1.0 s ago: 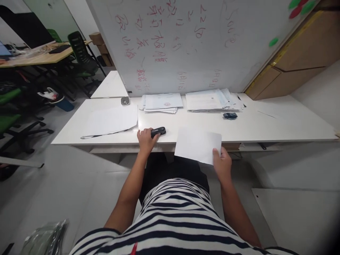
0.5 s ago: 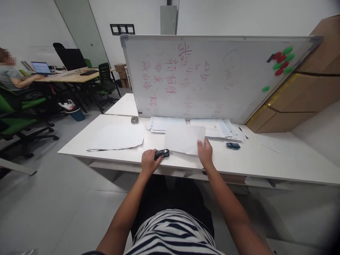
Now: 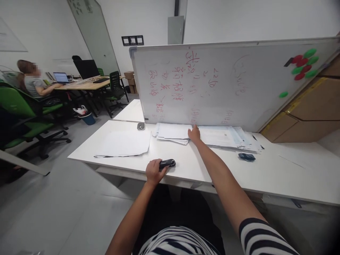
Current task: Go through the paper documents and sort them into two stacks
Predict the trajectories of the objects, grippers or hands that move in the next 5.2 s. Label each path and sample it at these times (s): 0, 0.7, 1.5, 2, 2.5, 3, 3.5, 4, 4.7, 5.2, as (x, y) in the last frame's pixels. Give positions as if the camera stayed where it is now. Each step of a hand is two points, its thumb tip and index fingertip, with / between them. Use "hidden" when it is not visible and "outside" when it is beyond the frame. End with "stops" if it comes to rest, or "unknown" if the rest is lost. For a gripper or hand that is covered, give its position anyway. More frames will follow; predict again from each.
white paper document: (217, 136) (217, 136) (222, 133) (225, 133) (226, 131) (226, 133) stops
right hand: (189, 130)/(194, 125) (187, 130)/(190, 127) (210, 141)/(210, 139) (216, 138)/(214, 138) (220, 139)/(218, 132) (208, 140)/(215, 134) (209, 138)/(215, 135) (201, 138)/(214, 133) (203, 138)/(210, 133) (208, 137)/(210, 134)

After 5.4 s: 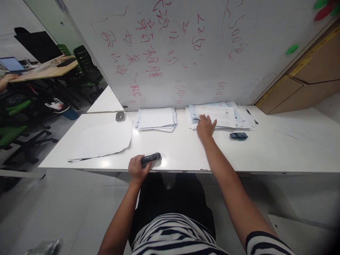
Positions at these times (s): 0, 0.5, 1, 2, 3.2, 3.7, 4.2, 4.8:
white paper document: (215, 115) (202, 104) (185, 138) (182, 144) (179, 146) (200, 154) (195, 168) (178, 175)
left hand: (149, 160)/(144, 156) (150, 159)/(145, 153) (145, 158)/(148, 148) (164, 156)/(160, 146) (166, 159)/(162, 155) (173, 170)/(174, 160) (154, 158)/(153, 152) (154, 160)/(153, 153)
right hand: (202, 121)/(199, 116) (209, 123)/(210, 115) (201, 141)/(199, 133) (189, 150)/(208, 134) (189, 162)/(200, 153) (205, 173)/(206, 170) (209, 180)/(209, 172) (194, 180)/(193, 175)

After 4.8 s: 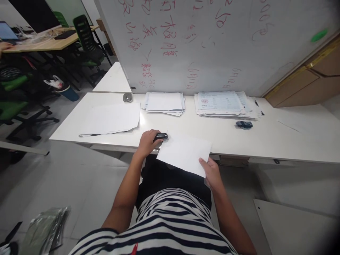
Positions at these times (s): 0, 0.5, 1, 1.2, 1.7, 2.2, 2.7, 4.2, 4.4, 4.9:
left hand: (162, 139)/(162, 133) (168, 130)/(168, 126) (174, 129)/(169, 124) stops

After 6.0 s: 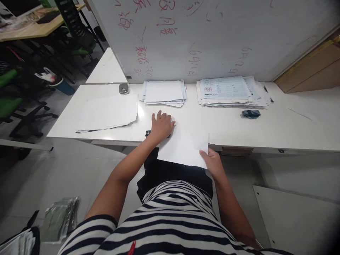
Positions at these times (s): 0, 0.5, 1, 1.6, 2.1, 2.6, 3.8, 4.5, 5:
black stapler: (158, 135) (158, 134) (159, 133) (157, 131) (160, 129) stops
white paper document: (184, 148) (185, 148) (216, 112) (165, 90) stops
white paper document: (224, 88) (224, 88) (224, 88) (224, 88) (234, 83) (243, 82) (229, 84) stops
left hand: (173, 121)/(171, 118) (173, 121)/(171, 118) (162, 137)/(160, 128) (160, 134)/(158, 130) (161, 131)/(157, 128) stops
right hand: (199, 150)/(197, 148) (201, 149)/(199, 147) (230, 123)/(228, 119) (203, 95)/(207, 85) (212, 97)/(212, 94) (223, 94)/(218, 100) (208, 103)/(207, 99) (201, 106)/(205, 99) (203, 103)/(204, 101)

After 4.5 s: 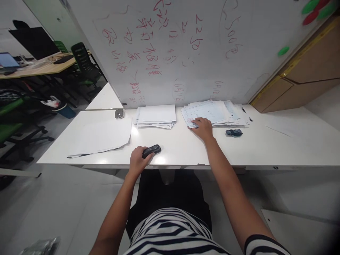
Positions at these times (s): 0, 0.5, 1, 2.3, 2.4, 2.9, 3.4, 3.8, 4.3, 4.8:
black stapler: (151, 151) (150, 151) (151, 150) (145, 156) (145, 156) (145, 156) (145, 156) (145, 156) (151, 154) (151, 156)
white paper document: (205, 112) (205, 112) (205, 112) (181, 160) (178, 155) (179, 153) (181, 160) (186, 157) (185, 160) (174, 169)
left hand: (152, 153)/(148, 150) (152, 153)/(149, 150) (152, 153)/(148, 149) (166, 169)/(165, 163) (163, 163)/(161, 158) (165, 155)/(154, 144) (167, 160)/(159, 148) (163, 158)/(153, 146) (149, 147)/(150, 153) (156, 150)/(153, 153)
right hand: (190, 127)/(192, 122) (191, 125)/(191, 123) (198, 120)/(196, 119) (212, 163)/(209, 158) (210, 159)/(210, 153) (196, 157)/(197, 153) (200, 163)/(202, 159) (202, 162)/(203, 157) (201, 167)/(201, 163) (190, 170)/(189, 166)

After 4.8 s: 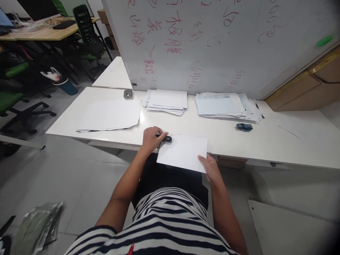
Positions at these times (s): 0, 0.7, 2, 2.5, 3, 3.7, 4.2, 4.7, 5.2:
white paper document: (183, 152) (183, 155) (206, 146) (171, 99) (168, 99) stops
white paper document: (218, 104) (218, 104) (218, 104) (218, 104) (218, 104) (221, 104) (226, 104) (227, 104) (235, 101)
left hand: (167, 133)/(163, 136) (183, 136)/(182, 125) (164, 137)/(159, 134) (163, 137)/(157, 133) (162, 136)/(157, 133) (162, 135)/(157, 132) (162, 135)/(157, 132) (162, 135)/(157, 132) (160, 134)/(154, 128)
right hand: (198, 155)/(197, 152) (197, 156)/(194, 155) (220, 153)/(220, 150) (185, 101)/(190, 98) (201, 107)/(201, 102) (209, 112)/(209, 108) (205, 111)/(215, 106) (215, 109)/(215, 106) (235, 117)/(231, 114)

